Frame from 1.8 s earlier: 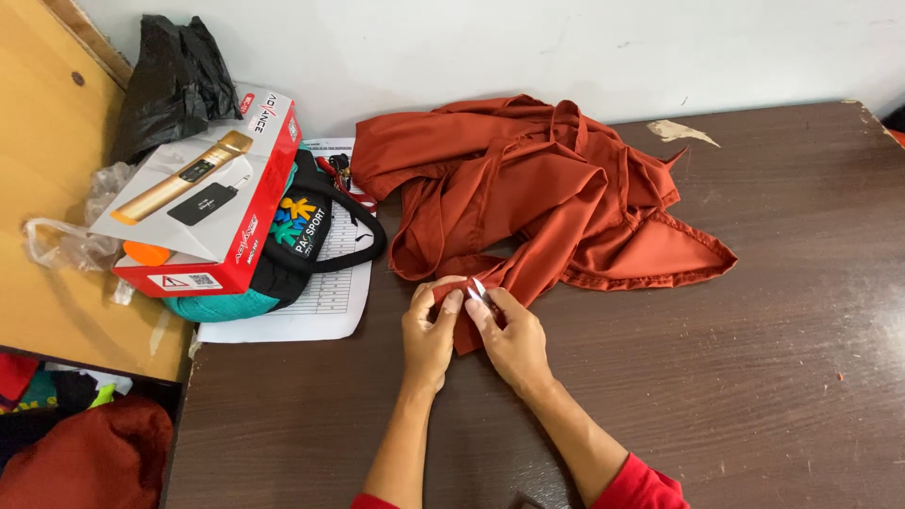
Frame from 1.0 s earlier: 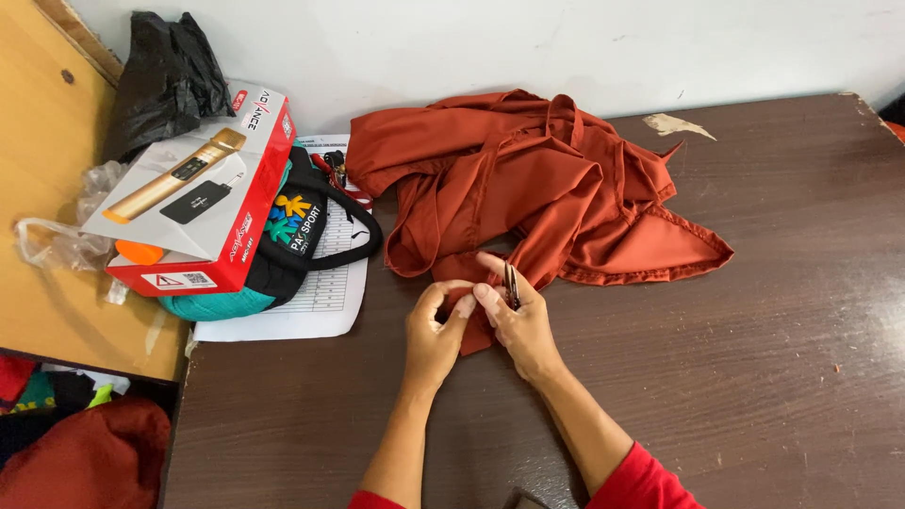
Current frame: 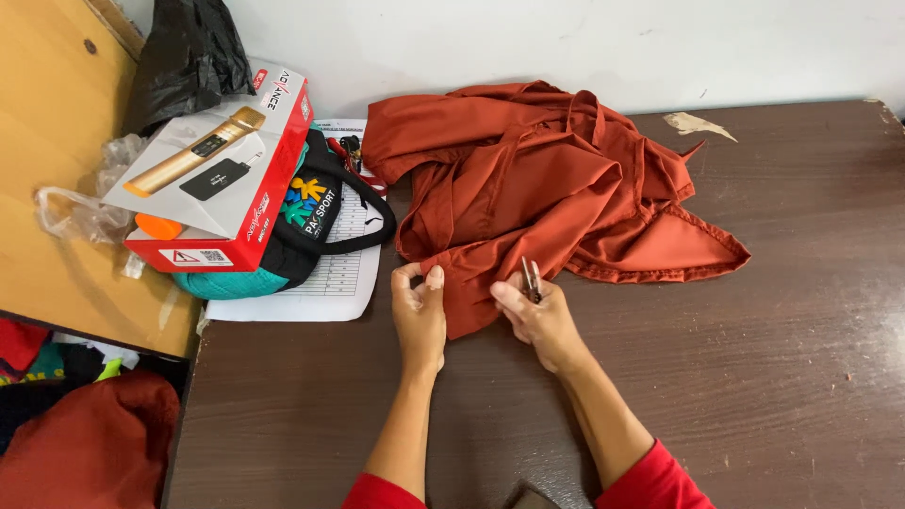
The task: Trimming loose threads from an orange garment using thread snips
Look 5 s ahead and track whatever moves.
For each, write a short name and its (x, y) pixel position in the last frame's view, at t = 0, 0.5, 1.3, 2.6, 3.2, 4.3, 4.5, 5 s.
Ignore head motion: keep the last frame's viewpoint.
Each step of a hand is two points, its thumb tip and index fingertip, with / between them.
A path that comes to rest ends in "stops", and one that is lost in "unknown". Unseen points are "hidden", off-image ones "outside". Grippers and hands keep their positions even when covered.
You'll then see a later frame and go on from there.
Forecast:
metal thread snips: (532, 281) (522, 307) (551, 270) (493, 289) (495, 289) (475, 350) (527, 289) (503, 286)
left hand: (433, 272)/(428, 270) (433, 270)/(429, 264) (490, 300)/(484, 272) (450, 272)/(442, 250) (450, 275)/(438, 251) (450, 284)/(441, 244) (454, 284)/(446, 247) (459, 284)/(454, 249)
right hand: (493, 290)/(500, 310) (500, 330)/(494, 348) (518, 263)/(519, 268) (477, 294)/(490, 276) (483, 290)/(493, 277) (453, 353)/(456, 362) (489, 282)/(491, 288) (485, 288)/(503, 279)

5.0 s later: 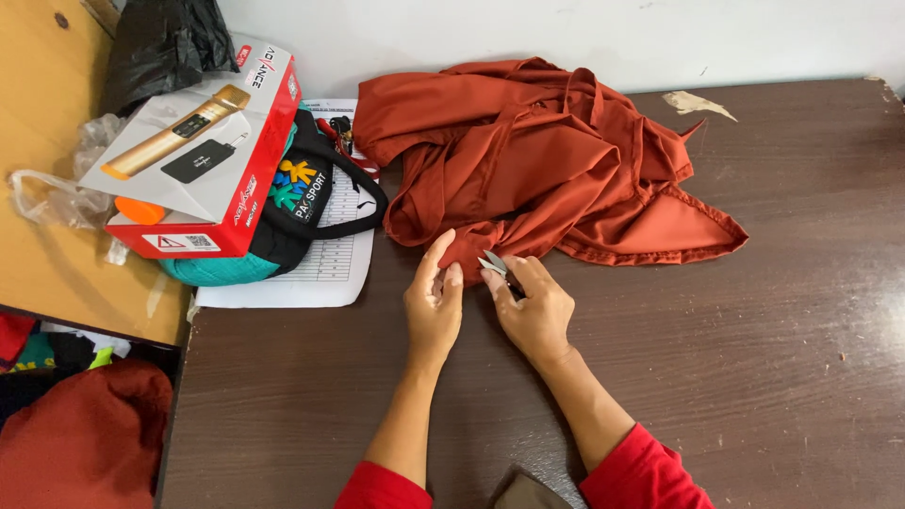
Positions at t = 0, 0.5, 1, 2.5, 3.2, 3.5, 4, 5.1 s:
metal thread snips: (501, 271) (523, 258) (535, 259) (539, 261) (540, 262) (528, 266) (517, 279) (498, 281)
left hand: (456, 270)/(450, 233) (465, 270)/(461, 236) (472, 268)/(456, 242) (431, 251)/(384, 233) (383, 248)/(425, 232) (466, 271)/(456, 253) (484, 264)/(467, 244) (458, 256)/(439, 240)
right hand: (482, 273)/(500, 264) (499, 255)/(503, 263) (508, 252)/(503, 260) (512, 270)/(529, 286) (523, 264)/(523, 274) (508, 265)/(515, 268) (483, 273)/(495, 256) (481, 283)/(496, 270)

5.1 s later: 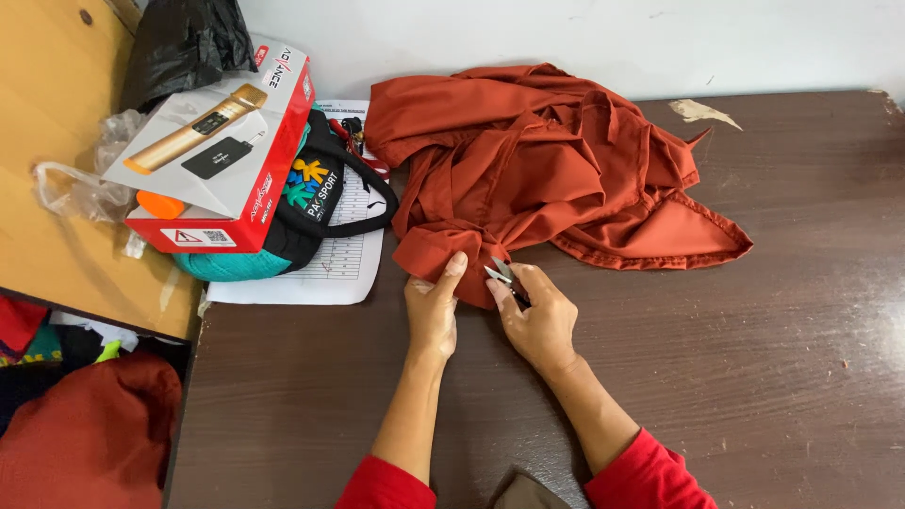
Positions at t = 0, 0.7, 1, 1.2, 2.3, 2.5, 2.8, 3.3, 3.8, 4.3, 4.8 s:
metal thread snips: (506, 280) (498, 282) (510, 286) (466, 353) (530, 288) (533, 289) (520, 295) (488, 333) (501, 277) (508, 273) (508, 274)
left hand: (467, 255)/(448, 240) (471, 259)/(455, 245) (466, 269)/(462, 264) (456, 257)/(458, 271) (494, 287)/(496, 275) (496, 281)/(499, 268) (497, 270)/(493, 276) (461, 258)/(458, 263) (478, 261)/(478, 268) stops
right hand: (490, 282)/(505, 269) (486, 285)/(497, 276) (488, 288)/(506, 275) (453, 360)/(453, 344) (510, 272)/(522, 247) (508, 270)/(517, 253) (499, 276)/(503, 273) (458, 316)/(460, 313) (487, 280)/(499, 273) (496, 276)/(505, 268) (496, 277)/(506, 267)

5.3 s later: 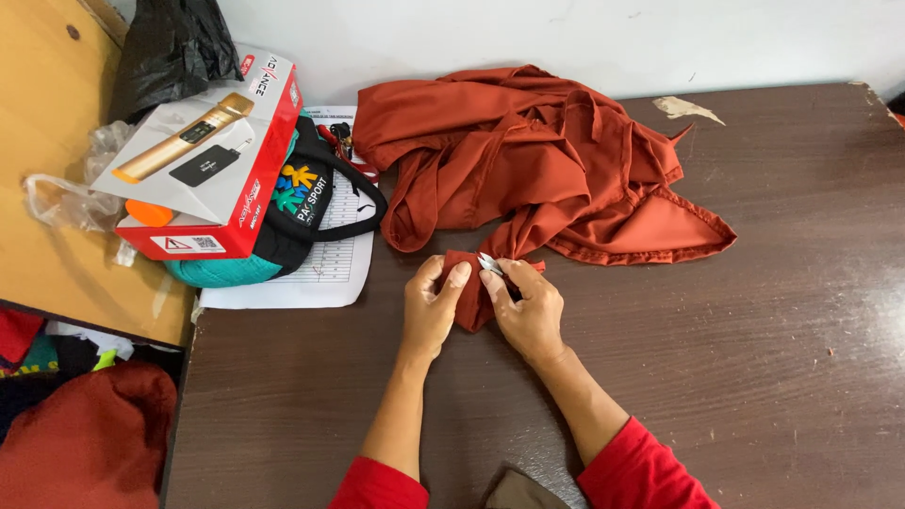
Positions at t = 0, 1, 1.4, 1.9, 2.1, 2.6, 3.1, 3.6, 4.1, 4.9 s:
metal thread snips: (495, 270) (511, 284) (495, 300) (472, 335) (514, 293) (504, 292) (495, 266) (497, 267) (494, 267) (543, 274)
left hand: (469, 265)/(470, 269) (482, 273)/(479, 285) (465, 266)/(467, 274) (439, 257)/(443, 267) (461, 266)/(463, 283) (467, 270)/(474, 284) (467, 266)/(470, 262) (470, 268)/(474, 261) (473, 269)/(477, 263) (466, 267)/(444, 296)
right hand: (483, 273)/(494, 263) (489, 269)/(495, 264) (480, 294)/(478, 291) (436, 339)/(446, 355) (477, 279)/(480, 263) (487, 284)/(485, 283) (489, 272)/(498, 256) (490, 270)/(497, 260) (489, 272)/(497, 261) (522, 264)/(515, 258)

